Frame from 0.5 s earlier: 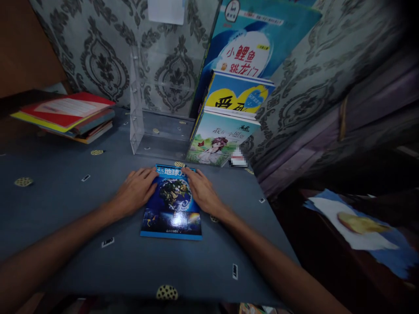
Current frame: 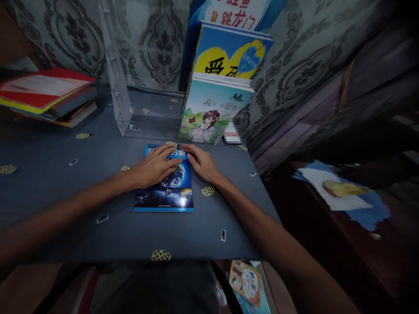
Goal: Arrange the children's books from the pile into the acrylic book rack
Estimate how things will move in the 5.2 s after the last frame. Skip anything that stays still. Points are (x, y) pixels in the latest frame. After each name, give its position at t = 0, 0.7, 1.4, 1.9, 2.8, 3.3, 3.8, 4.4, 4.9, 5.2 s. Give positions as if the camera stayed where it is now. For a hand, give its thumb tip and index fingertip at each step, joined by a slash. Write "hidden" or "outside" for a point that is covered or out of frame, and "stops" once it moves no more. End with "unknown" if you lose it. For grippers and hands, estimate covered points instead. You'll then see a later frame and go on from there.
blue book with Earth cover: (166, 181) (166, 181) (166, 176) (177, 161) (181, 166) (176, 172) (178, 175) (185, 167) (185, 160) (185, 161)
left hand: (173, 167)/(183, 161) (157, 189)/(168, 176) (151, 173)/(151, 157) (159, 144)/(165, 142) (166, 134)/(178, 145) (169, 141)/(180, 150) (168, 140)/(182, 153) (178, 143)/(176, 148) (154, 147)/(151, 165) (163, 157)/(158, 164)
right hand: (186, 154)/(179, 147) (154, 183)/(153, 162) (175, 182)/(176, 165) (196, 157)/(193, 148) (206, 150)/(189, 150) (208, 153)/(187, 157) (211, 156)/(189, 159) (221, 156)/(196, 163) (206, 164)/(201, 160) (203, 164)/(202, 164)

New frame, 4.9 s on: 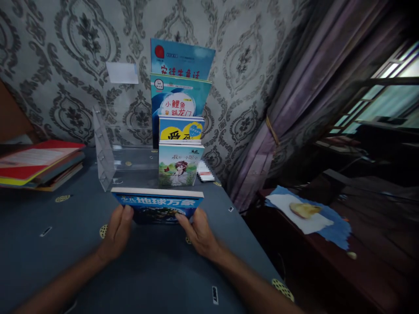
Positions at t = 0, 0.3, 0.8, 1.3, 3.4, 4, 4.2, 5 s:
blue book with Earth cover: (158, 212) (160, 212) (165, 200) (164, 196) (163, 196) (161, 195) (166, 197) (184, 147)
left hand: (131, 203)/(129, 221) (140, 210)/(137, 218) (145, 205)/(147, 199) (142, 203)/(142, 203) (34, 181)/(31, 176) (146, 200)/(147, 200) (148, 204)/(153, 193) (158, 160)/(160, 155)
right hand: (176, 212)/(173, 209) (175, 212)/(176, 212) (174, 208)/(175, 203) (175, 204)/(175, 197) (177, 201)/(174, 202) (184, 198)/(178, 200) (192, 191)/(185, 203) (204, 149)/(192, 148)

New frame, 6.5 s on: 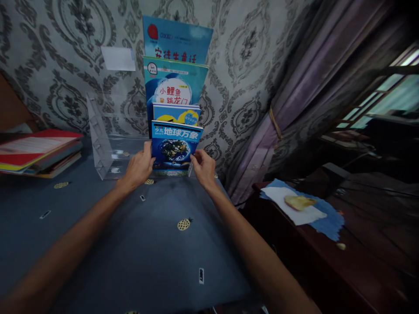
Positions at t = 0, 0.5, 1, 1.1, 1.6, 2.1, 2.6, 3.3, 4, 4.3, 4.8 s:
blue book with Earth cover: (174, 148) (174, 155) stops
left hand: (153, 159)/(153, 146) (154, 164)/(152, 153) (156, 157)/(154, 143) (156, 157)/(155, 142) (155, 158)/(156, 143) (138, 152)/(146, 140) (155, 161)/(158, 152) (144, 149)/(150, 138) (144, 149)/(150, 136) (106, 153)/(115, 147) (53, 163)/(35, 153)
right hand: (191, 155)/(190, 155) (190, 160)/(189, 160) (191, 156)/(192, 147) (191, 156)/(190, 148) (191, 152)/(193, 146) (198, 145)/(195, 144) (194, 147)/(190, 148) (203, 147)/(197, 146) (208, 133)/(198, 135) (207, 150)/(201, 159) (141, 195)/(156, 206)

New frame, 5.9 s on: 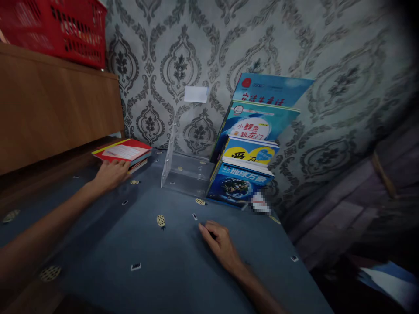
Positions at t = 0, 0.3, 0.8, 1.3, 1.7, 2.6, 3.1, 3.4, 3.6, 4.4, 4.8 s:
thin red picture puzzle book: (123, 152) (123, 154) (135, 207) (154, 235) (169, 231) stops
left hand: (127, 172)/(128, 167) (118, 167)/(122, 168) (154, 223)/(157, 223) (159, 208)/(157, 203) (153, 209)/(147, 204) (153, 204)/(158, 198) (154, 203)/(157, 199) (153, 203)/(155, 202) (152, 203)/(154, 203) (148, 204)/(154, 202) (157, 209)/(165, 209)
right hand: (198, 223)/(212, 241) (199, 224)/(212, 243) (199, 225)/(212, 243) (195, 238)/(201, 252) (194, 239)/(189, 238) (186, 226)/(186, 211) (199, 216)/(195, 209) (199, 217)/(194, 211) (195, 217)/(191, 211) (204, 232)/(205, 216) (188, 229)/(186, 213)

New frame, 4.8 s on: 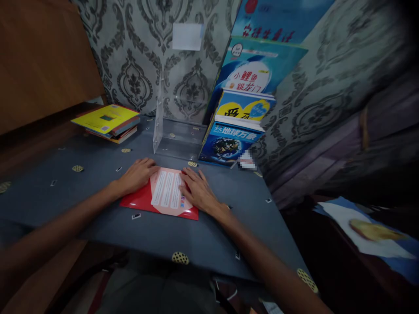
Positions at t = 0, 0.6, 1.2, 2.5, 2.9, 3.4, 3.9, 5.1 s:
thin red picture puzzle book: (164, 190) (164, 190) (164, 190) (164, 190) (164, 190) (164, 190) (169, 181) (172, 196)
left hand: (152, 172)/(160, 172) (144, 180)/(155, 178) (139, 173)/(149, 174) (186, 211)/(197, 211) (169, 216)/(185, 215) (148, 211)/(161, 206) (144, 192)/(156, 192) (162, 167)/(164, 166)
right hand: (182, 187)/(180, 174) (171, 188)/(167, 180) (125, 213)/(117, 204) (196, 177)/(195, 162) (187, 188)/(188, 172) (169, 233)/(167, 201) (195, 191)/(192, 184) (195, 177)/(197, 180)

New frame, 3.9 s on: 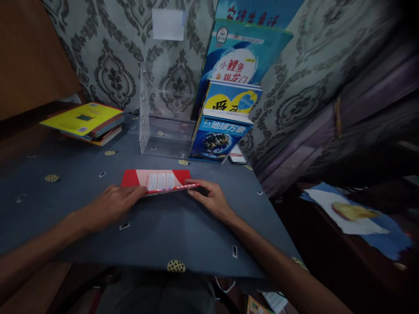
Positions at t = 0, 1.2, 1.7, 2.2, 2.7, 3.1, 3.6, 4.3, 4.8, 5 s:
thin red picture puzzle book: (158, 182) (164, 198) (163, 196) (163, 196) (163, 196) (163, 196) (162, 196) (162, 177) (167, 143) (168, 148)
left hand: (131, 198)/(145, 196) (151, 168)/(153, 166) (149, 169)/(153, 166) (149, 170)/(153, 166) (149, 170)/(153, 166) (148, 171)/(153, 166) (145, 166)/(148, 161) (145, 157)/(155, 160) (146, 137)/(150, 142) (146, 144)/(150, 149)
right hand: (187, 191)/(184, 183) (186, 176)/(189, 179) (160, 177)/(163, 163) (177, 197)/(182, 177) (135, 261)/(126, 232) (178, 217)/(180, 197) (174, 211)/(179, 191) (187, 174)/(181, 172) (197, 135)/(191, 140) (193, 141)/(188, 145)

